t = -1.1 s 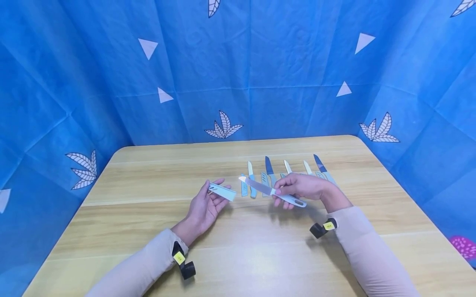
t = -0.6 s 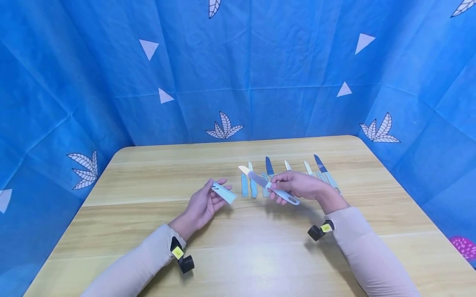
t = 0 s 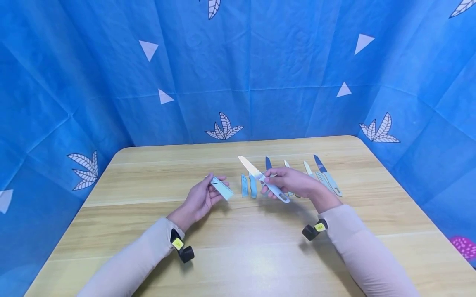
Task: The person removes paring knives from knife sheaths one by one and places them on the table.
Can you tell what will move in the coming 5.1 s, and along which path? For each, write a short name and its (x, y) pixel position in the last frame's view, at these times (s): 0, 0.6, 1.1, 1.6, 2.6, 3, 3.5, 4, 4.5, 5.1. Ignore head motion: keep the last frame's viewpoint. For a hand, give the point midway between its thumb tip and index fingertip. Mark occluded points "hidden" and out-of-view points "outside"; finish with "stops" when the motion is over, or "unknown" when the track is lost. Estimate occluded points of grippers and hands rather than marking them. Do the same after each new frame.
paring knife with light blue handle: (263, 179) (255, 178) (249, 175) (246, 172) (239, 172) (237, 175) (235, 177) (234, 178) stops
light blue knife sheath: (222, 189) (221, 183) (222, 180) (223, 178) (224, 177) (223, 179) (223, 183) stops
left hand: (214, 176) (216, 171) (217, 167) (220, 165) (222, 165) (222, 166) (223, 172) (222, 175) (222, 177) (219, 177)
right hand: (262, 182) (252, 179) (245, 177) (241, 173) (234, 173) (232, 176) (229, 178) (229, 178) stops

